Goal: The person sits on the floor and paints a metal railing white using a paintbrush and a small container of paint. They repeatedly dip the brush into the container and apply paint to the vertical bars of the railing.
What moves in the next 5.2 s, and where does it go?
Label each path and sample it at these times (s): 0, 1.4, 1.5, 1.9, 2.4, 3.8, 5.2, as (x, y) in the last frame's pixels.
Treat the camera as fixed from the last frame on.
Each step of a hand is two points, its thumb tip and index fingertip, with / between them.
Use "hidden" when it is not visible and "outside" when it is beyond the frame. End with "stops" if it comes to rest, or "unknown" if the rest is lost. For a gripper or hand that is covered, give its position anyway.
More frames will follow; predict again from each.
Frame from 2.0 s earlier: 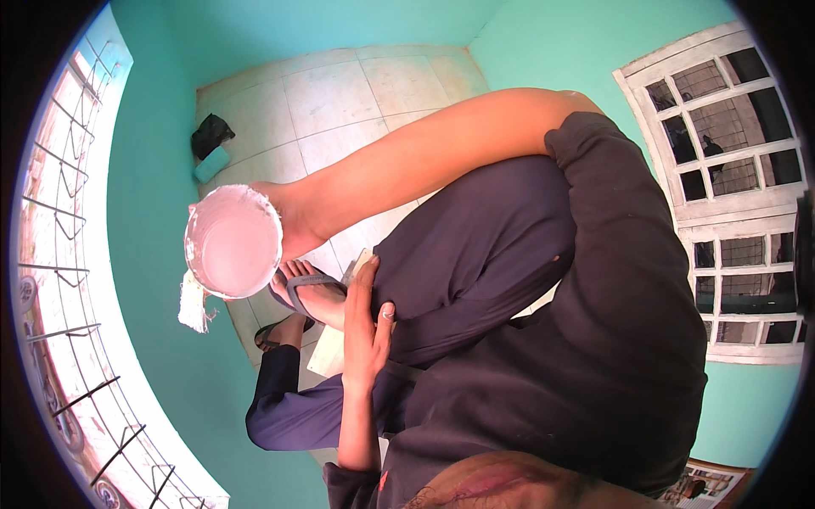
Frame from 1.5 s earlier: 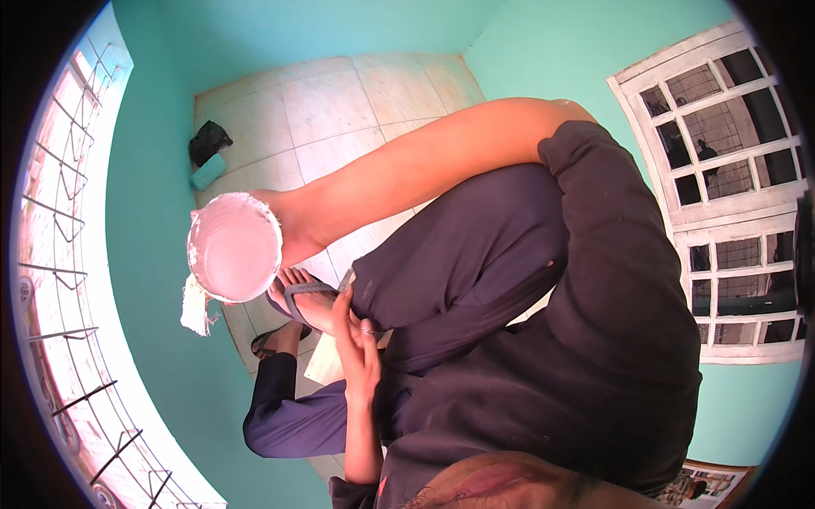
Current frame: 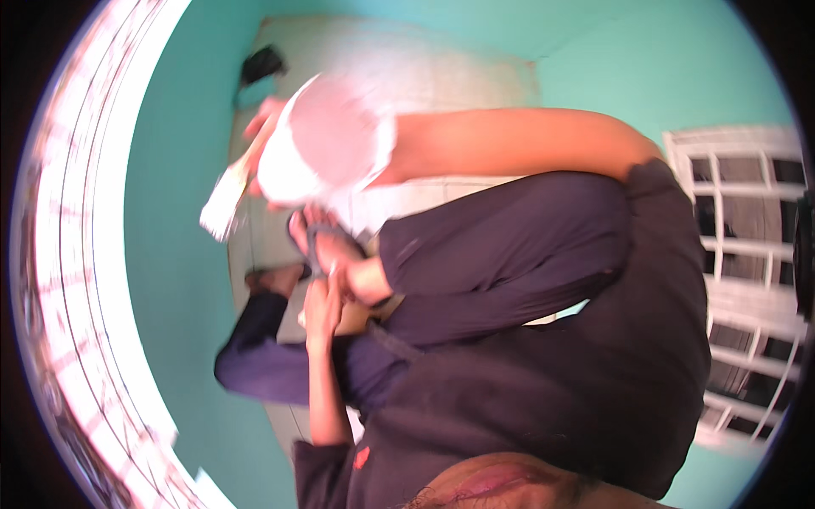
small white plastic paint cup: (321, 143) (362, 157) (367, 160) (299, 192) (205, 228) (247, 212) (257, 235)
wooden paintbrush with red tip: (239, 176) (278, 193) (281, 199) (297, 135) (267, 63) (236, 195) (223, 272)
left hand: (338, 268)/(343, 295) (368, 212)/(278, 174) (363, 212)/(296, 171) (318, 219)/(266, 192) (249, 253)/(202, 246) (262, 237)/(222, 213) (275, 246)/(233, 219)
right hand: (278, 152)/(250, 149) (303, 134)/(290, 149) (309, 164)/(293, 158) (282, 141)/(280, 168) (324, 2)/(295, 35) (216, 126)/(226, 126) (223, 298)/(214, 248)

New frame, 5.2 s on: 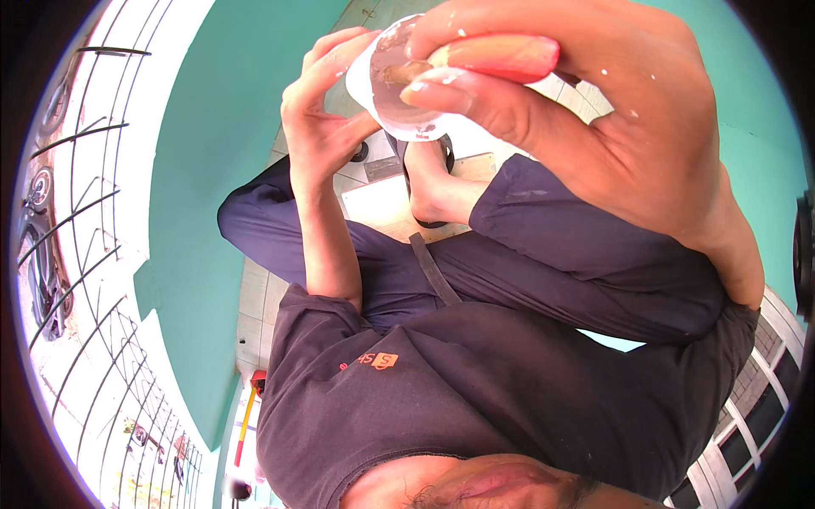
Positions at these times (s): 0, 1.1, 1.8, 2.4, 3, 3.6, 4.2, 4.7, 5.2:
small white plastic paint cup: (395, 79) (398, 84) (397, 50) (388, 37) (379, 29) (373, 27) (371, 29) (378, 28) (380, 32)
wooden paintbrush with red tip: (439, 64) (435, 61) (468, 33) outside outside outside outside outside outside
left hand: (403, 104)/(380, 45) (405, 105)/(383, 44) (395, 93)/(366, 36) (392, 76)/(366, 32) (390, 71)/(358, 26) stops
right hand: (431, 97)/(427, 30) (424, 114)/(426, 39) (481, 73)/outside outside unknown

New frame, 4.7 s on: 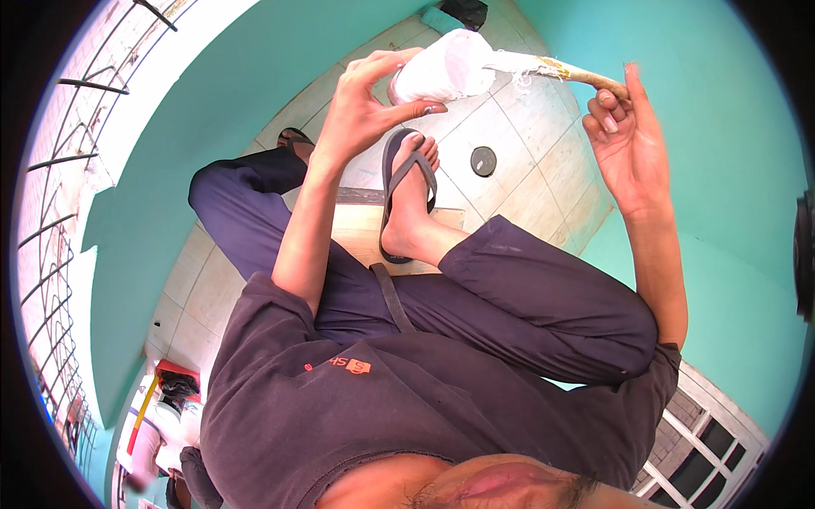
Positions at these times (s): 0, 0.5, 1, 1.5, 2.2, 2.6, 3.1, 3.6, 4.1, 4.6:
small white plastic paint cup: (442, 71) (442, 76) (430, 73) (434, 72) (435, 73) (428, 65) (426, 63) (426, 62) (388, 37) (344, 51)
wooden paintbrush with red tip: (563, 73) (548, 83) (540, 77) (540, 75) (545, 71) (544, 55) (543, 54) (543, 54) (543, 4) hidden
left hand: (435, 111)/(423, 60) (434, 113)/(423, 61) (429, 112)/(416, 58) (430, 114)/(419, 60) (430, 115)/(417, 60) (419, 105)/(406, 57) (427, 105)/(410, 54) (428, 106)/(409, 55) (396, 83)/(366, 30) (353, 93)/(324, 43)
right hand: (634, 75)/(614, 85) (617, 79)/(598, 97) (614, 74)/(595, 95) (614, 73)/(594, 93) (616, 78)/(604, 96) (619, 76)/(603, 86) (629, 74)/(584, 67) (628, 72)/(584, 64) (620, 28)/(613, 43) unknown

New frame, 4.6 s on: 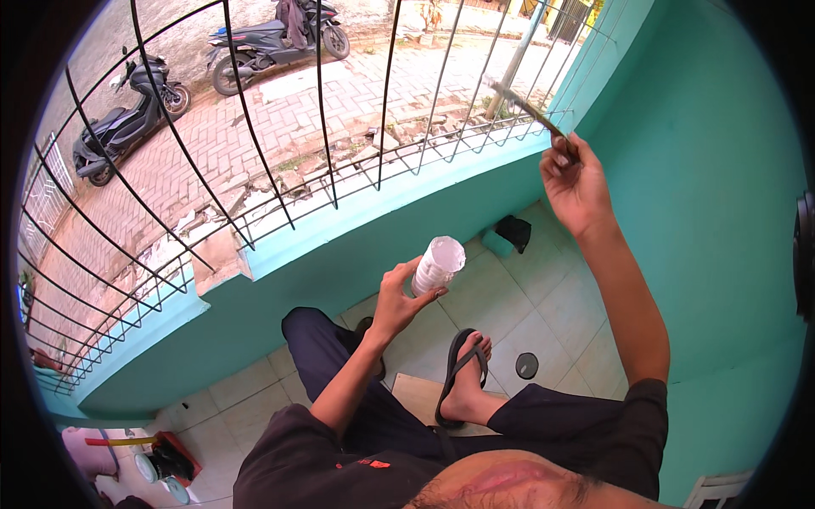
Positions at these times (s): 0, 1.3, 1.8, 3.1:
small white plastic paint cup: (438, 266) (401, 306) stops
wooden paintbrush with red tip: (535, 115) (481, 11) (486, 11) (482, 5)
left hand: (440, 294)/(427, 258) (404, 324)/(392, 299) stops
right hand: (573, 135)/(567, 142) (511, 23)/(482, 12) (516, 22)/(487, 13) (531, 27)/(503, 16)

